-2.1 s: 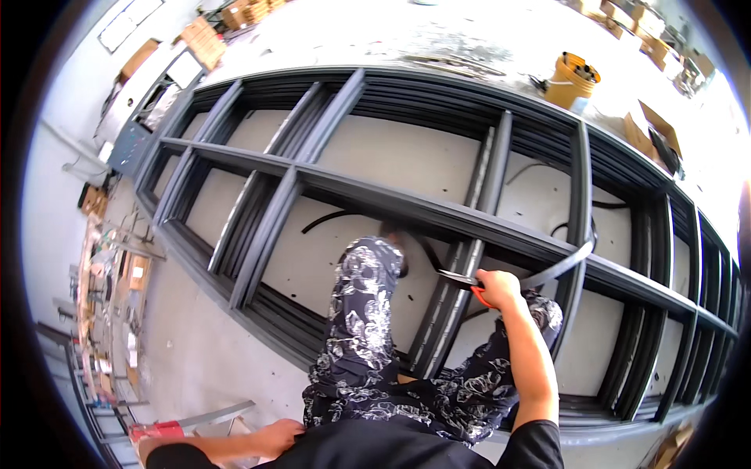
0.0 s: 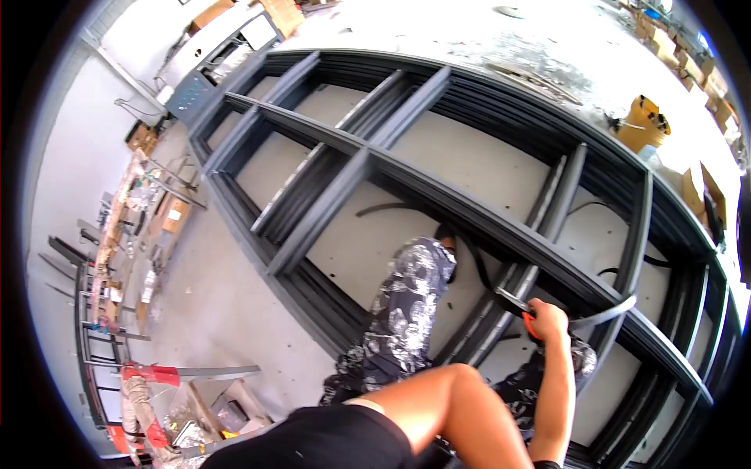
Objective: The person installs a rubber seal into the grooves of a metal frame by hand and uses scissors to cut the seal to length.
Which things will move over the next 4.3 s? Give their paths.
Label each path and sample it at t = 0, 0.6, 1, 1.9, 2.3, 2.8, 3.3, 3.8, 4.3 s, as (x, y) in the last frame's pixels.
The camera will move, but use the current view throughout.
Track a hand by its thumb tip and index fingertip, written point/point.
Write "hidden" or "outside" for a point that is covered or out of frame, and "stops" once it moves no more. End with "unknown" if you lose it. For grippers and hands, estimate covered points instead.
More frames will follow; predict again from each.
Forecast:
orange-handled scissors: (526, 311) (533, 303) (633, 357) (657, 338) (614, 302) (593, 296) (594, 298) (600, 294) (607, 295)
long black rubber seal strip: (587, 321) (597, 315) (554, 312) (511, 251) (502, 239) (489, 234) (491, 235) (485, 236) (494, 238)
right hand: (528, 314)/(533, 309) (534, 312)/(539, 299) (619, 370)/(634, 353) (653, 341)/(664, 330) (606, 315)/(617, 298) (596, 304)/(600, 288) (598, 304)/(602, 292) (603, 310)/(610, 294) (606, 307)/(614, 291)

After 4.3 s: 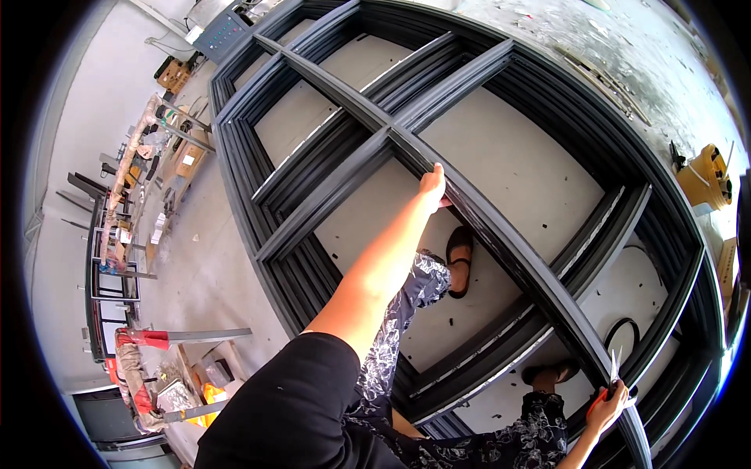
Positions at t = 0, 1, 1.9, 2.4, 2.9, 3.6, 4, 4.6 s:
orange-handled scissors: (613, 382) (620, 402) (629, 395) (623, 397) (620, 397) (558, 454) (513, 457) outside
long black rubber seal strip: (524, 279) (552, 318) (556, 315) (557, 316) (555, 318) (522, 443) (564, 458) (524, 432)
left hand: (438, 162)/(450, 177) (419, 150)/(424, 162) (422, 145)/(426, 157) (418, 139)/(421, 152) (416, 140)/(419, 150) (529, 392)/(543, 379) (485, 462)/(495, 456) (458, 428)/(455, 430)
right hand: (605, 393)/(620, 382) (611, 405)/(625, 401) (619, 401)/(633, 397) (618, 402)/(625, 401) (616, 402)/(624, 401) (535, 465)/(557, 448) outside/(513, 450) outside/(446, 466)

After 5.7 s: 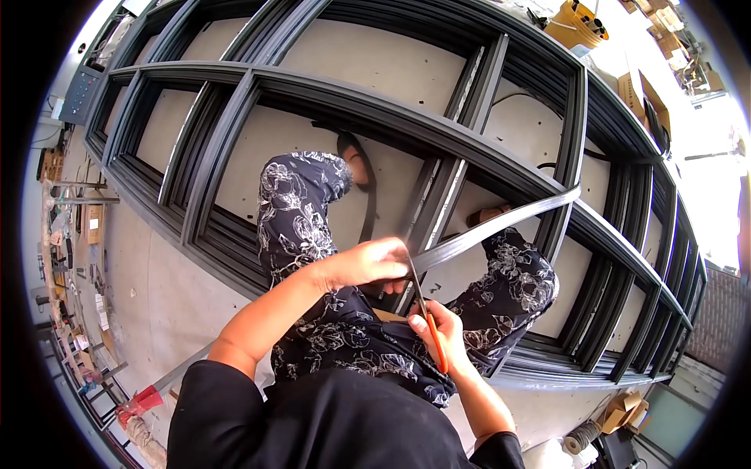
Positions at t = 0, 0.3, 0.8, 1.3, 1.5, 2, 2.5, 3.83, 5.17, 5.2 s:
orange-handled scissors: (425, 314) (431, 319) (438, 322) (529, 294) (528, 221) (526, 238) (559, 259) (529, 220) (585, 255) (583, 251)
long black rubber seal strip: (479, 233) (483, 237) (487, 237) (497, 227) (484, 274) (438, 203) (499, 173) (481, 170) (436, 170) (429, 165)
cut length of black rubber seal: hidden (374, 205) (373, 207) (379, 206) (390, 208) (376, 214) hidden (400, 191) stops
left hand: (405, 266)/(412, 268) (438, 241)/(435, 292) (447, 258)/(439, 298) (443, 259)/(428, 284) (459, 299)/(436, 313) (358, 164)/(353, 197) (404, 102)/(438, 122) (407, 150)/(412, 157) (287, 107)/(290, 106) (285, 105)/(289, 104)
right hand: (408, 319)/(415, 315) (413, 327)/(420, 323) (420, 330)/(429, 326) (505, 294)/(522, 282) (508, 234)/(529, 213) (518, 255)/(529, 234) (550, 276)/(550, 259) (526, 224)/(533, 221) (572, 270)/(583, 256) (571, 264)/(581, 251)

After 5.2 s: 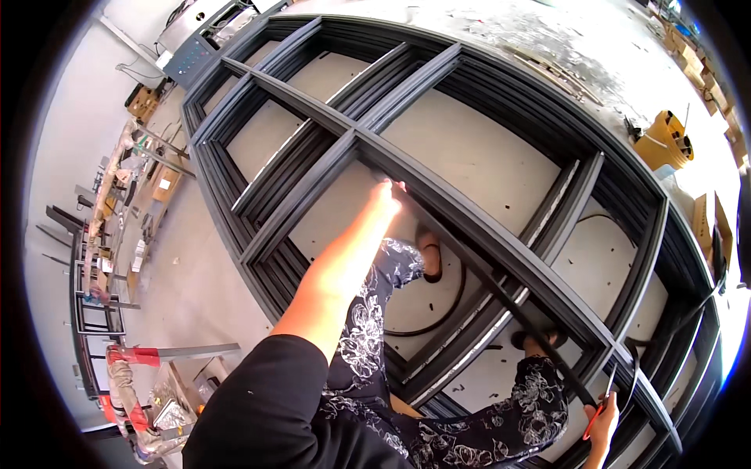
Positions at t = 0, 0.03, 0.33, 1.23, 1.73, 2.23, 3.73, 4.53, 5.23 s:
orange-handled scissors: (603, 402) (604, 397) (605, 368) (611, 374) (608, 373) (613, 361) (611, 348) (576, 385) (501, 379)
long black rubber seal strip: (499, 293) (495, 286) (492, 254) (501, 262) (501, 266) (512, 273) (513, 278) (548, 314) (578, 377)
left hand: (381, 178)/(384, 178) (380, 176)/(384, 176) (369, 148)/(375, 159) (382, 164)/(397, 173) (386, 160)/(399, 169) (379, 151)/(384, 166) (373, 148)/(382, 165) (406, 179)/(396, 196) (475, 393)/(482, 388)
right hand: (586, 413)/(601, 403) (588, 407)/(602, 397) (593, 373)/(612, 360) (600, 379)/(621, 361) (597, 378)/(615, 363) (600, 363)/(617, 357) (604, 361)/(614, 347) (567, 394)/(580, 376) (487, 402)/(495, 380)

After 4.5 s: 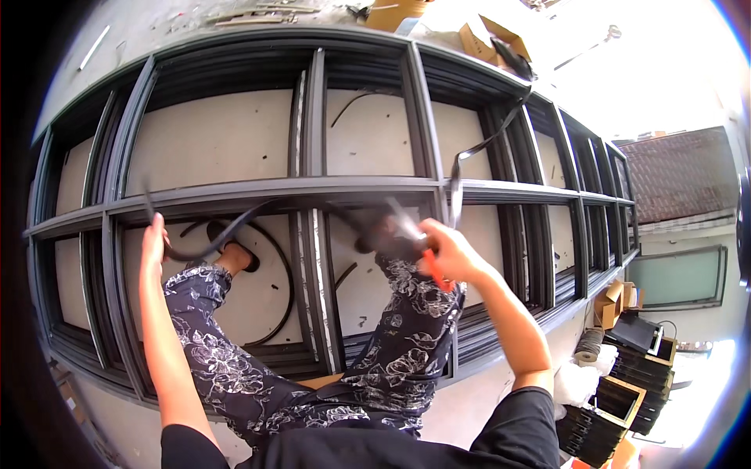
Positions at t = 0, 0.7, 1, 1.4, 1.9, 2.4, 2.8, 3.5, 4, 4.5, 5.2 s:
orange-handled scissors: (422, 244) (337, 302) (334, 304) (361, 353) (334, 354) (345, 353) (371, 366) (393, 249) (309, 314) (303, 340) (450, 237)
long black rubber seal strip: (340, 213) (403, 241) (405, 238) (334, 252) (338, 265) (341, 262) (363, 266) (350, 318) (249, 310) (257, 336) (232, 249)
cut length of black rubber seal: hidden hidden hidden hidden hidden (252, 285) (263, 290) (278, 301) (269, 298) stops
left hand: (158, 215)/(164, 235) (334, 331)/(340, 319) (336, 326)/(341, 325) (285, 323)/(295, 326) (293, 338)/(302, 342) (275, 309)/(306, 326) (339, 314)/(358, 352) (318, 375)/(329, 402) (129, 328)/(164, 340) (165, 296)/(175, 284) (103, 251)/(104, 244)
right hand: (422, 257)/(418, 234) (349, 329)/(335, 307) (339, 323)/(325, 299) (351, 366)/(350, 352) (324, 370)/(322, 354) (336, 370)/(343, 362) (361, 383)/(368, 372) (390, 265)/(388, 232) (308, 342)/(307, 313) (300, 365)/(295, 357) (446, 247)/(446, 228)

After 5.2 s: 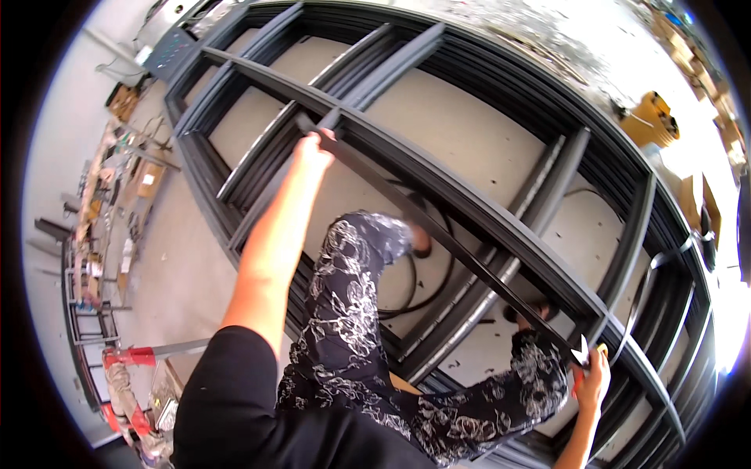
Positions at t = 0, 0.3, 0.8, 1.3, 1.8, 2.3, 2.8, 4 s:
orange-handled scissors: (584, 363) (593, 349) (599, 336) (598, 327) (605, 323) (600, 328) (605, 325) (520, 375)
long black rubber seal strip: (446, 240) (469, 229) (477, 226) (487, 245) (497, 251) (500, 257) (503, 254) (587, 356)
left hand: (312, 134)/(318, 131) (349, 138)/(355, 138) (360, 141)/(363, 141) (342, 140)/(347, 141) (327, 130)/(334, 131) (321, 127)/(330, 128) (325, 126)/(334, 127) (483, 376)/(497, 363)
right hand: (575, 369)/(588, 355) (583, 359)/(597, 341) (589, 345)/(604, 327) (591, 330)/(605, 320) (599, 326)/(609, 317) (602, 333)/(606, 322) (601, 330)/(609, 319) (497, 391)/(512, 372)

